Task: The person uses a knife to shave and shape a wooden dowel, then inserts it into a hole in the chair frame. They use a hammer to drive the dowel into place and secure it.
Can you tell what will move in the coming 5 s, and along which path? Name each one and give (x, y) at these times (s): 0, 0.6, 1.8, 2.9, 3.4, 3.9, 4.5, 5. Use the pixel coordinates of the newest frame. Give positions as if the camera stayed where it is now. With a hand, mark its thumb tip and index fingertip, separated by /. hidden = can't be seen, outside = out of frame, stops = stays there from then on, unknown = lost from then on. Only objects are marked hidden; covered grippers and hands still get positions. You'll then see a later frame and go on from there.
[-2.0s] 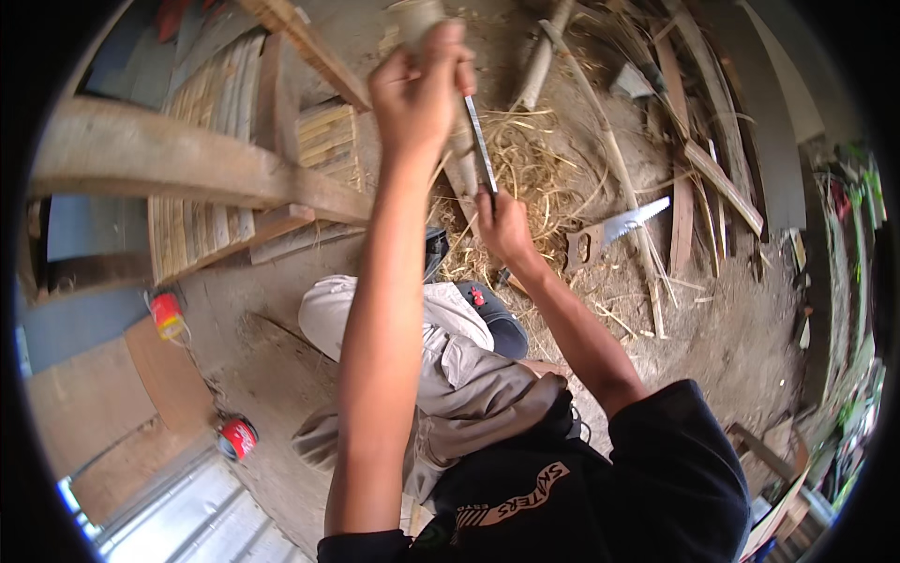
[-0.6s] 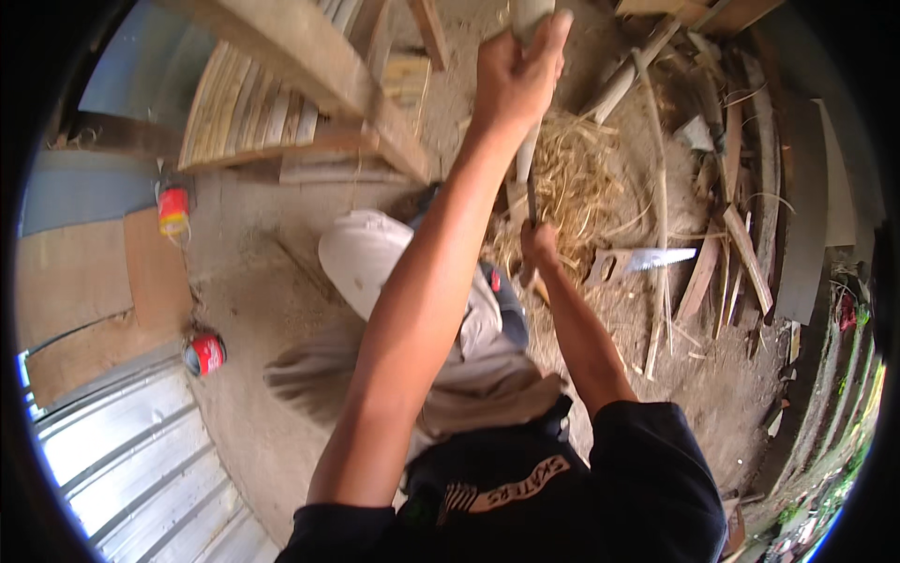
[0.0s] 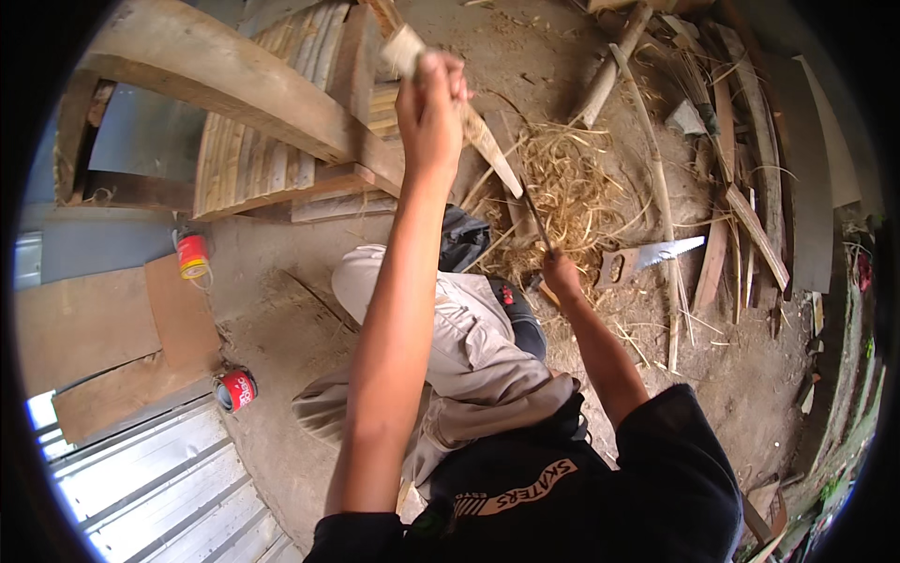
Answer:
pale bamboo slat: (471, 124) (366, 272) (331, 204) (318, 139) (324, 123) (329, 109) stops
long-bladed knife: (539, 225) (538, 259) hidden hidden hidden hidden hidden hidden
left hand: (422, 56)/(457, 80) (238, 420)/(254, 408) (367, 324)/(393, 309) (334, 216)/(360, 235) (345, 191)/(372, 210) (347, 166)/(377, 180) (354, 154)/(381, 162) (344, 142)/(375, 157)
right hand: (545, 254)/(550, 260) (453, 251)/(439, 226) (352, 219)/(350, 224) (342, 154)/(343, 165) (343, 136)/(346, 149) (361, 155)/(368, 149) (360, 146)/(369, 144) (395, 166)/(394, 170)

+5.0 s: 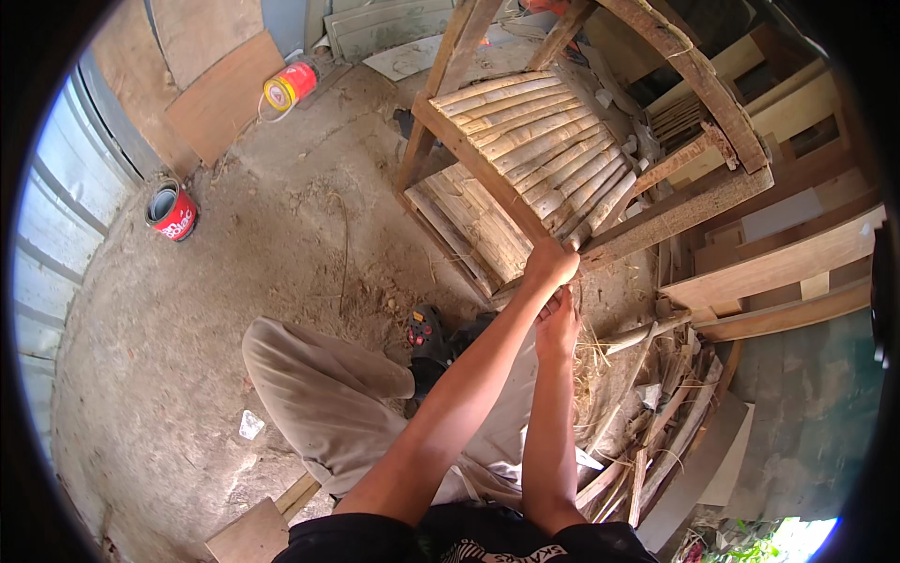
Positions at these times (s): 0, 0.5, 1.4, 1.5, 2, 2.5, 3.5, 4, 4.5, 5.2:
pale bamboo slat: (593, 218) (589, 229) (590, 228) (590, 228) (582, 236) (584, 235) (589, 230) (579, 229) (542, 266) (584, 328)
left hand: (572, 241)/(563, 265) (557, 267)/(550, 290) (555, 271)/(548, 275) (554, 271)/(549, 275) (512, 261)/(517, 290) (544, 275)/(537, 291) (550, 272)/(534, 298) (523, 248)/(509, 271) (440, 393)/(437, 396) (515, 395)/(516, 389)
right hand: (573, 287)/(553, 280) (577, 290)/(554, 282) (574, 255)/(557, 257) (570, 256)/(554, 257) (564, 256)/(552, 257) (568, 254)/(549, 256) (579, 249)/(559, 252) (543, 281)/(515, 298) (561, 365)/(549, 366) (500, 416)/(513, 426)

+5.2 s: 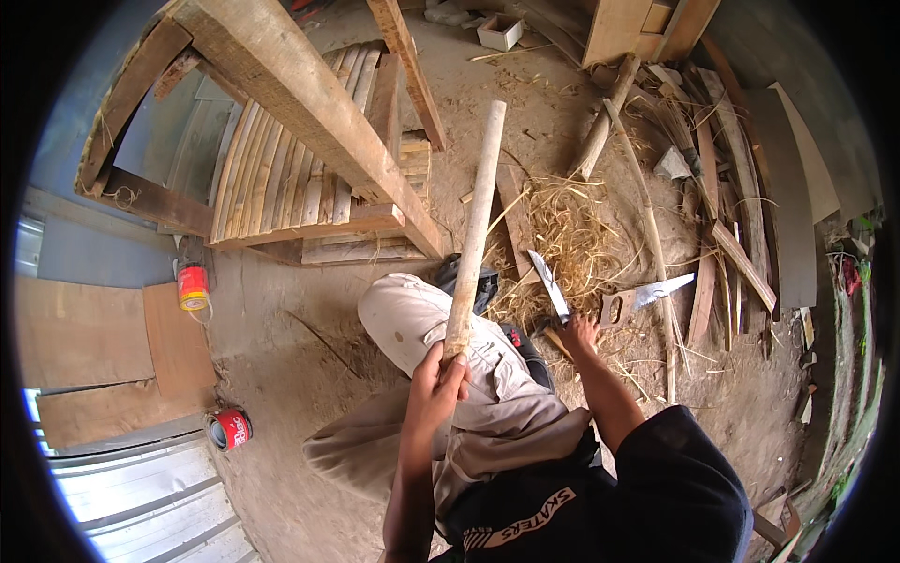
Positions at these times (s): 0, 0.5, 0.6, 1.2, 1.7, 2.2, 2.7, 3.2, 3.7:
pale bamboo slat: (477, 228) (468, 311) (472, 306) (462, 258) (487, 248) (488, 254) (473, 241) (477, 229) (512, 208)
long-bladed knife: (551, 289) (554, 297) (555, 294) (541, 277) (484, 224) (488, 232) (509, 238) (515, 250) (535, 264)
left hand: (464, 357)/(466, 347) (459, 339)/(466, 297) (459, 324)/(472, 294) (460, 256)/(457, 242) (441, 214)/(452, 252) (440, 223)/(444, 268) (423, 200)/(428, 248) (443, 187)/(437, 236) (505, 141)/(496, 182)
right hand: (551, 322)/(575, 315) (550, 332)/(563, 329) (553, 332)/(564, 331) (548, 298)/(547, 313) (512, 269)/(505, 288) (511, 273)/(506, 289) (528, 264)/(527, 288) (532, 280)/(530, 303) (541, 291)/(537, 315)

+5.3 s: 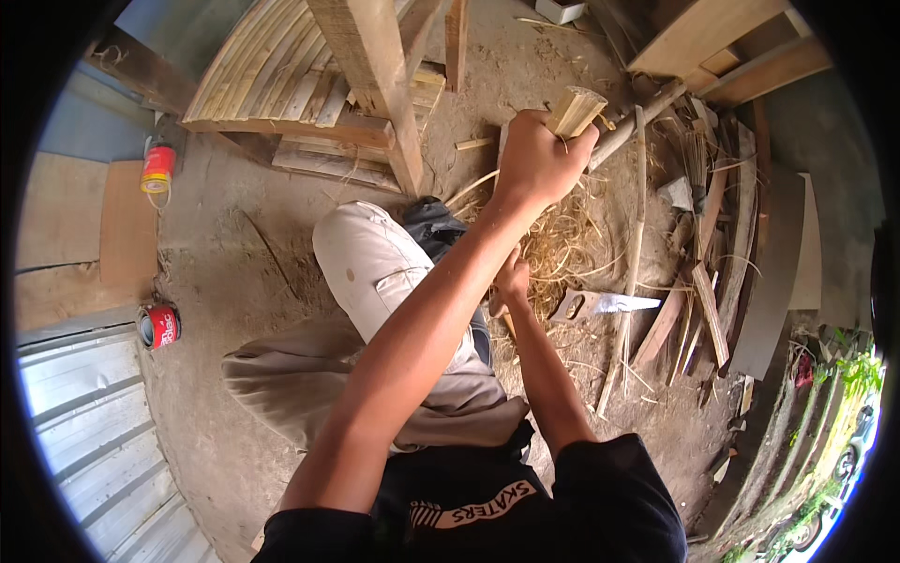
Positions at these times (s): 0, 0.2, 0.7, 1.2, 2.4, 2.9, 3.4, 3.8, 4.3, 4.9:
pale bamboo slat: (562, 129) (536, 118) (456, 145) (469, 152) (486, 164) (478, 151) (485, 143) (456, 146) (469, 162) (478, 164)
long-bladed knife: (517, 251) (509, 244) (494, 191) (493, 187) (496, 203) (507, 218) (494, 197) (487, 189) (497, 193) (507, 212)
left hand: (590, 123)/(579, 138) (567, 106)/(559, 133) (415, 61)/(417, 101) (436, 81)/(437, 123) (478, 125)/(446, 153) (466, 83)/(443, 121) (463, 72)/(452, 115) (404, 71)/(408, 112) (432, 94)/(427, 142) (454, 95)/(431, 141)
right hand: (518, 235)/(502, 262) (512, 249)/(496, 276) (484, 219)/(478, 237) (501, 222)/(491, 243) (503, 235)/(488, 266) (502, 242)/(490, 265) (494, 232)/(480, 253) (488, 210)/(476, 231) (499, 215)/(488, 242) (508, 237)/(497, 264)

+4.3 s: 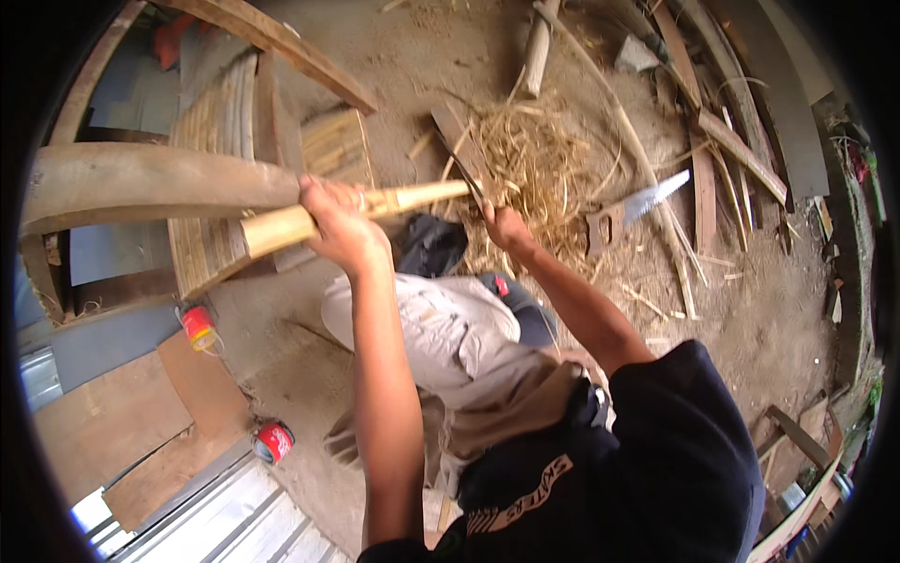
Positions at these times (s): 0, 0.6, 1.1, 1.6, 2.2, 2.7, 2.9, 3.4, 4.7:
pale bamboo slat: (377, 203) (383, 200) (402, 184) (406, 184) (400, 184) (391, 187) (384, 192) (395, 188) (404, 168)
long-bladed knife: (467, 179) (490, 187) (481, 169) (485, 183) (475, 178) (484, 187) (488, 189) (490, 188) (480, 189)
left hand: (304, 178)/(331, 216) (315, 169)/(333, 213) (364, 149)/(361, 192) (358, 134)/(362, 183) (343, 139)/(353, 192) (316, 147)/(330, 196) (309, 162)/(324, 207) (320, 174)/(326, 212) (289, 176)/(357, 175)
right hand: (480, 198)/(489, 225) (505, 210)/(513, 238) (504, 209)/(508, 232) (499, 214)/(505, 233) (492, 200)/(500, 227) (493, 209)/(498, 229) (495, 216)/(502, 234) (501, 217)/(504, 241) (493, 216)/(498, 239)

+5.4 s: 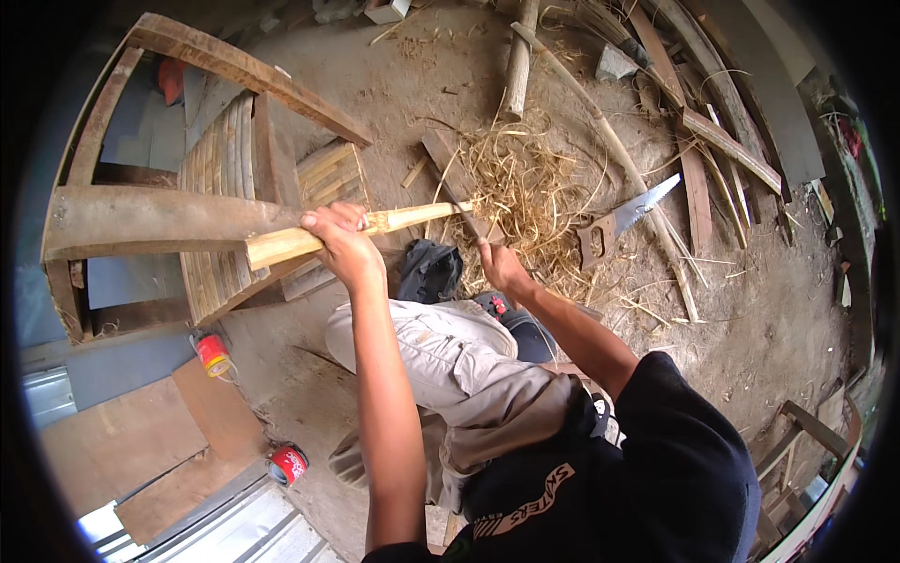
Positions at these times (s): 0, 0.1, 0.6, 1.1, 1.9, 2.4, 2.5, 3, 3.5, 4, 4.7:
pale bamboo slat: (374, 222) (370, 223) (345, 282) (328, 348) (325, 386) (304, 304) (294, 291) (267, 257) (269, 242) (271, 232) (270, 228)
long-bladed knife: (463, 211) (482, 218) (509, 229) (479, 249) (479, 249) hidden hidden hidden hidden hidden hidden
left hand: (296, 218)/(338, 229) (292, 223)/(335, 233) (244, 375)/(288, 350) (257, 513)/(268, 483) (348, 494)/(349, 480) (348, 398)/(376, 397) (336, 375)/(366, 375) (304, 313)/(322, 299) (295, 287)/(324, 285) (302, 274)/(326, 268) (305, 270)/(331, 277)
right hand: (482, 241)/(490, 261) (486, 242)/(497, 265) (515, 250)/(527, 261) (368, 310)/(361, 285) (295, 280)/(303, 286) (319, 281)/(331, 286) (330, 297)/(339, 300) (292, 272)/(308, 288) (285, 251)/(302, 262) (284, 240)/(302, 253) (288, 233)/(305, 246)

